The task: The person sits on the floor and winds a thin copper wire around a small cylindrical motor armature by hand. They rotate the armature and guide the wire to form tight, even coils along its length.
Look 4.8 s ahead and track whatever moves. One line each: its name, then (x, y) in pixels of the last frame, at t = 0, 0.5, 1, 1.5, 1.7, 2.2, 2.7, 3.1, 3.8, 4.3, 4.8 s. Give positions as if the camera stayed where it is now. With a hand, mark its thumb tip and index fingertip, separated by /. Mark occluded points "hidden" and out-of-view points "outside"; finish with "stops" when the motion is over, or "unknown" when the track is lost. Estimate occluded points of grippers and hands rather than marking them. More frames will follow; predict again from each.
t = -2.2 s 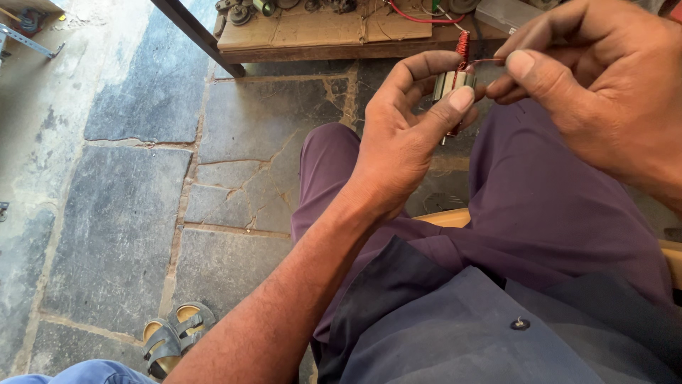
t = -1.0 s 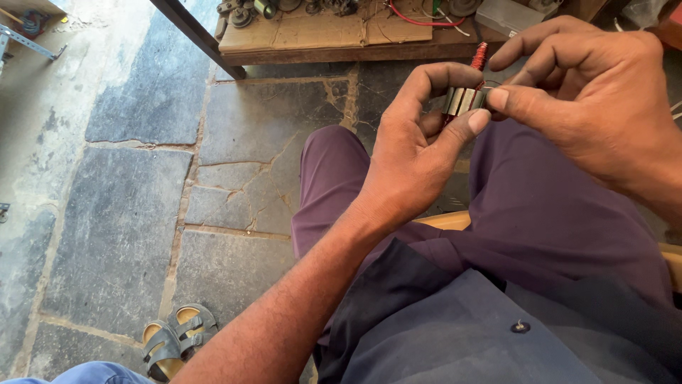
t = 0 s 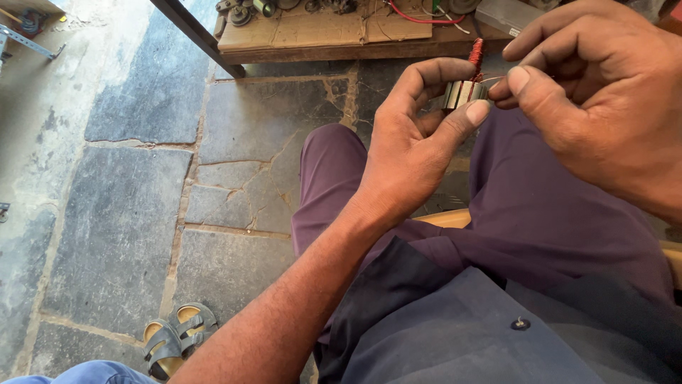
small copper-wound motor armature: (466, 95) (467, 94) (465, 96) (463, 99) (467, 106) (470, 123) (460, 103) (472, 112) (471, 104) (461, 97) (458, 102)
thin copper wire: (494, 78) (497, 73) (490, 76) (480, 87) (478, 86) (472, 84) (468, 83) (482, 90) (515, 54) (517, 49) (499, 62)
left hand: (481, 109)/(467, 67) (483, 110)/(470, 67) (483, 108)/(468, 68) (481, 111)/(469, 73) (485, 119)/(478, 81) (475, 103)/(477, 95) (442, 82)/(455, 77) (462, 96)/(471, 85) (447, 80)/(470, 72) (435, 76)/(459, 65) (439, 78)/(457, 77)
right hand: (524, 66)/(527, 70) (523, 64)/(532, 64) (508, 71)/(527, 77) (493, 88)/(492, 76) (489, 101)/(475, 86) (499, 100)/(475, 72) (498, 83)/(497, 62) (496, 93)/(500, 79) (560, 37)/(564, 58) (572, 38)/(574, 53) (506, 83)/(507, 65)

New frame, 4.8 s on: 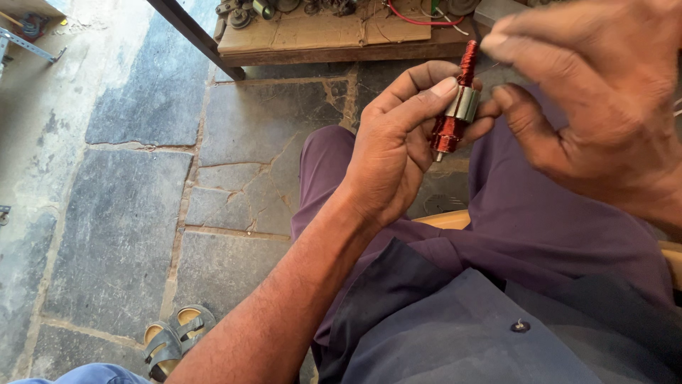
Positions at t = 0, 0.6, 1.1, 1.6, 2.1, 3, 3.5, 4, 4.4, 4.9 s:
small copper-wound motor armature: (459, 103) (458, 108) (459, 106) (452, 101) (418, 85) (424, 94) (380, 84) (436, 98) (440, 100) (443, 102)
thin copper wire: (500, 64) (474, 82) (487, 77) (490, 65) (455, 45) (472, 85) (413, 47) (501, 49) (498, 66) (486, 92)
left hand: (440, 79)/(459, 79) (436, 84)/(459, 78) (430, 83)/(461, 76) (424, 78)/(451, 69) (396, 62)/(415, 53) (442, 107)/(431, 69) (399, 84)/(379, 55) (453, 103)/(440, 73) (458, 104)/(445, 71) (468, 110)/(452, 75)
right hand: (508, 85)/(509, 67) (507, 99)/(494, 82) (527, 73)/(518, 54) (545, 49)/(531, 41) (500, 90)/(498, 64) (515, 83)/(515, 75) (560, 39)/(551, 33) (530, 40)/(504, 31) (542, 41)/(514, 40) (503, 67)/(500, 54)

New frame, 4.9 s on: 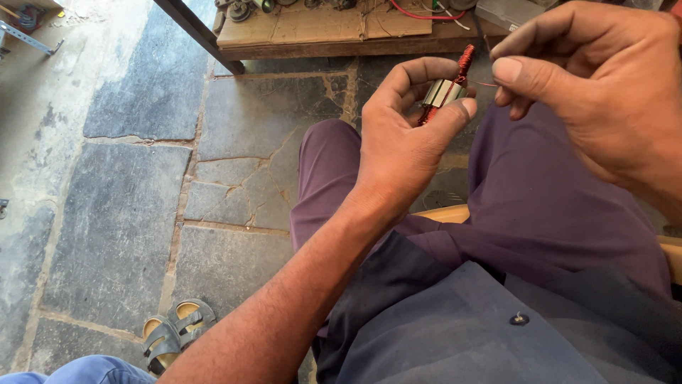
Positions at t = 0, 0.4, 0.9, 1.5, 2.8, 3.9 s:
small copper-wound motor armature: (443, 95) (450, 98) (457, 104) (458, 103) (461, 82) (440, 84)
thin copper wire: (487, 84) (483, 86) (485, 95) (484, 93) (496, 66) (491, 49)
left hand: (469, 102)/(453, 68) (476, 110)/(461, 71) (481, 117)/(465, 79) (480, 116)/(465, 78) (481, 89)/(471, 57) (419, 59)/(433, 49)
right hand: (504, 58)/(501, 45) (496, 90)/(502, 77) (499, 98)/(509, 91) (490, 94)/(501, 84) (523, 50)/(502, 22) (530, 44)/(545, 24)

